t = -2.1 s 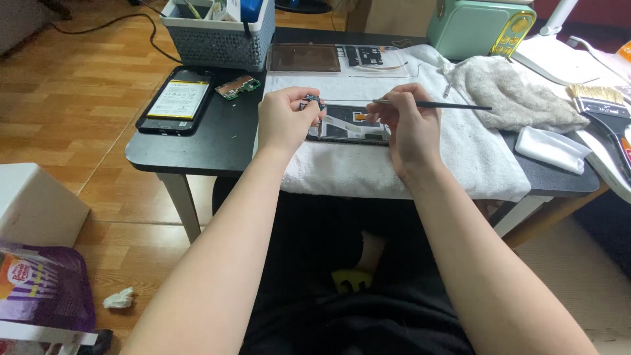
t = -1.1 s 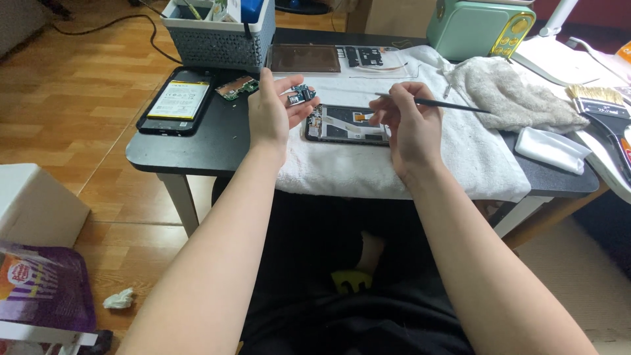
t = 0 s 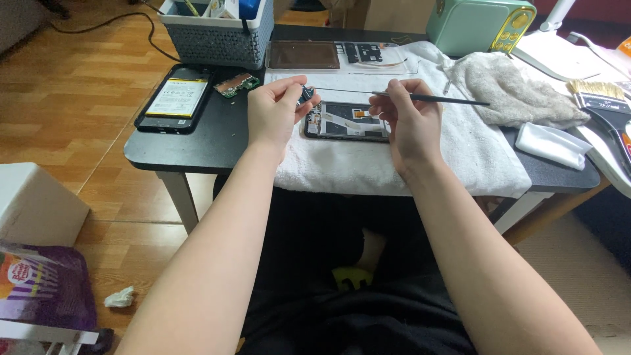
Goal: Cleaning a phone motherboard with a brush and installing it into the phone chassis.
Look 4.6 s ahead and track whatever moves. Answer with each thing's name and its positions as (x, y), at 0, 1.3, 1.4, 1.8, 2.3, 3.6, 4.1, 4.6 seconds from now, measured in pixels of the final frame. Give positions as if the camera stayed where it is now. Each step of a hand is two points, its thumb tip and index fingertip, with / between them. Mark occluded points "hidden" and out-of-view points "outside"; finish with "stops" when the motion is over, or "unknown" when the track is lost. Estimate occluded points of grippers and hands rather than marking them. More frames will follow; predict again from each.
small dark circuit board: (305, 95) (301, 96) (302, 96) (301, 97) (297, 88) (312, 110) stops
thin black pry tool: (430, 99) (417, 93) (415, 94) (417, 94) (518, 115) (485, 135) stops
left hand: (300, 86)/(307, 76) (272, 68)/(304, 78) (276, 69)/(305, 78) (291, 73)/(306, 80) (299, 90)/(294, 82) (302, 115)/(311, 95) (311, 118)/(309, 97) (312, 118)/(310, 98)
right hand: (392, 81)/(388, 89) (373, 84)/(371, 93) (371, 85)/(369, 93) (378, 84)/(374, 93) (499, 97)/(484, 97) (332, 129)/(320, 115) (325, 139)/(314, 117) (328, 139)/(315, 110)

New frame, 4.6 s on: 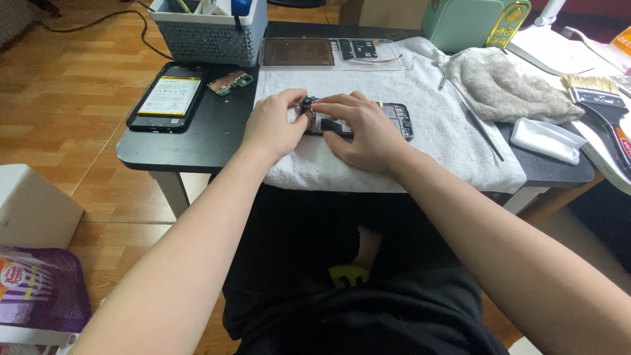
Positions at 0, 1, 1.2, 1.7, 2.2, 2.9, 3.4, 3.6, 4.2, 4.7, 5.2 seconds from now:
left hand: (307, 115)/(306, 95) (302, 116)/(310, 99) (306, 116)/(309, 99) (304, 115)/(309, 103) (308, 118)/(311, 110) (278, 107)/(288, 86) (290, 118)/(301, 114) (292, 117)/(303, 114) (301, 111)/(302, 105) (301, 109)/(311, 101) (305, 108)/(310, 110)
right hand: (324, 136)/(311, 107) (323, 136)/(315, 112) (323, 137)/(315, 113) (321, 139)/(315, 114) (320, 138)/(315, 114) (320, 137)/(314, 112) (320, 138)/(313, 114) (317, 138)/(314, 114) (305, 138)/(310, 118) stops

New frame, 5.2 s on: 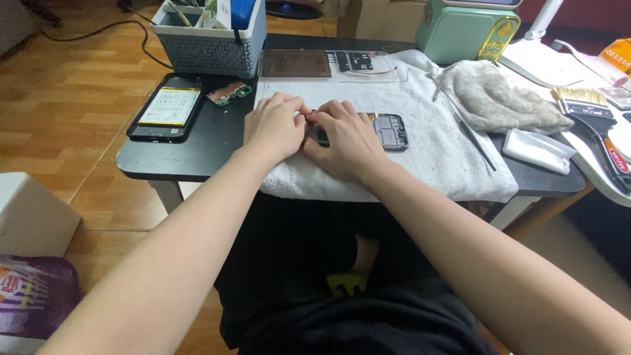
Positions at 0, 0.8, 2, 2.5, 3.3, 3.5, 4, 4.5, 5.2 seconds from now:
green and copper phone motherboard: (229, 94) (229, 94) (249, 96) (220, 68) (233, 106) (233, 108) (232, 107) (242, 110) (247, 111)
wide paintbrush with black handle: (593, 120) (593, 120) outside (457, 52) (267, 73) (271, 64) (264, 72) (278, 72) (283, 58)
left hand: (301, 118)/(306, 120) (308, 116)/(308, 122) (251, 104)/(235, 84) (227, 61)/(232, 59) (203, 78)/(245, 71) (203, 81)/(256, 69) (198, 82)/(248, 71) (203, 81)/(253, 90) (206, 82)/(263, 82)
right hand: (300, 143)/(308, 122) (339, 119)/(325, 118) (613, 99)/outside (481, 81)/(437, 43) (238, 82)/(226, 69) (243, 67)/(237, 68) (239, 73)/(227, 62) (261, 69)/(285, 95) (265, 48)/(282, 78)

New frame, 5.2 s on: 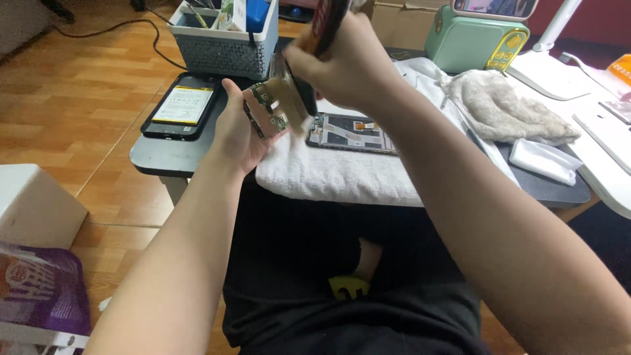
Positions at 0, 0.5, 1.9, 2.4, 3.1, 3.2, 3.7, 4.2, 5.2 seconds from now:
green and copper phone motherboard: (264, 110) (261, 111) (252, 116) (261, 111) (257, 112) (259, 111) (260, 114) (255, 117) (254, 117)
wide paintbrush with black handle: (308, 59) (297, 79) (277, 80) (291, 66) (303, 88) (307, 78) (287, 53) (275, 74) (272, 68)
left hand: (226, 80)/(280, 83) (224, 81)/(261, 98) (209, 80)/(284, 75) (218, 77)/(270, 78) (210, 80)/(264, 84) (212, 78)/(270, 84) (212, 79)/(279, 80) (214, 78)/(286, 76) (203, 81)/(275, 80)
right hand: (288, 49)/(303, 79) (275, 76)/(280, 96) (267, 91)/(255, 107) (264, 56)/(259, 54) (277, 85)/(283, 98) (282, 81)/(281, 93) (258, 46)/(252, 59) (256, 69)/(277, 96) (251, 63)/(269, 83)

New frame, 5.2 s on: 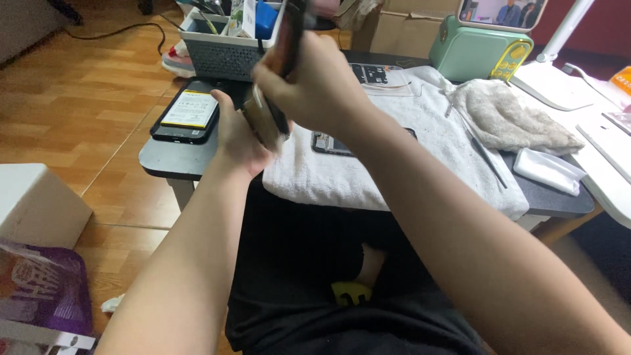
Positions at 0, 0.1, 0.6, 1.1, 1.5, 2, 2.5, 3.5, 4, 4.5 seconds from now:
green and copper phone motherboard: (259, 121) (263, 121) (258, 121) (266, 118) (262, 117) (267, 117) (267, 117) (261, 120) (253, 115) (247, 129)
wide paintbrush with black handle: (280, 74) (285, 78) (294, 88) (301, 70) (304, 93) (307, 84) (302, 73) (316, 97) (375, 85) (282, 95)
left hand: (211, 86)/(281, 85) (210, 89)/(277, 96) (216, 84)/(296, 81) (220, 86)/(285, 85) (220, 81)/(293, 83) (222, 85)/(285, 83) (223, 86)/(285, 84) (218, 83)/(288, 80) (203, 85)/(254, 96) (199, 90)/(274, 82)
right hand: (259, 69)/(277, 89) (254, 70)/(270, 99) (279, 87)/(294, 113) (274, 67)/(272, 69) (275, 99)/(268, 72) (286, 91)/(284, 56) (279, 84)/(268, 53) (290, 95)/(290, 76) (340, 81)/(342, 68) (246, 109)/(243, 90)

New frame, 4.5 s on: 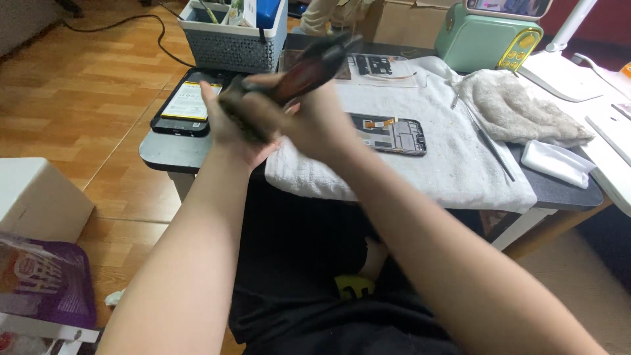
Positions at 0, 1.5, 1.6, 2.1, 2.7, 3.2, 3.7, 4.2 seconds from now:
green and copper phone motherboard: (248, 123) (240, 124) (243, 121) (242, 130) (240, 123) (239, 124) (248, 115) (266, 114)
wide paintbrush with black handle: (284, 89) (288, 91) (299, 87) (281, 94) (309, 89) (304, 88) (615, 81) (603, 143)
left hand: (200, 83)/(276, 76) (209, 90)/(265, 87) (210, 92)/(268, 82) (216, 90)/(271, 80) (209, 95)/(265, 78) (214, 89)/(269, 81) (214, 80)/(269, 83) (226, 78)/(278, 82)
right hand: (247, 102)/(244, 83) (257, 94)/(271, 112) (272, 78)/(289, 75) (257, 95)/(281, 93) (276, 96)/(311, 88) (279, 80)/(287, 89) (572, 68)/(573, 50) (624, 160)/(598, 127)

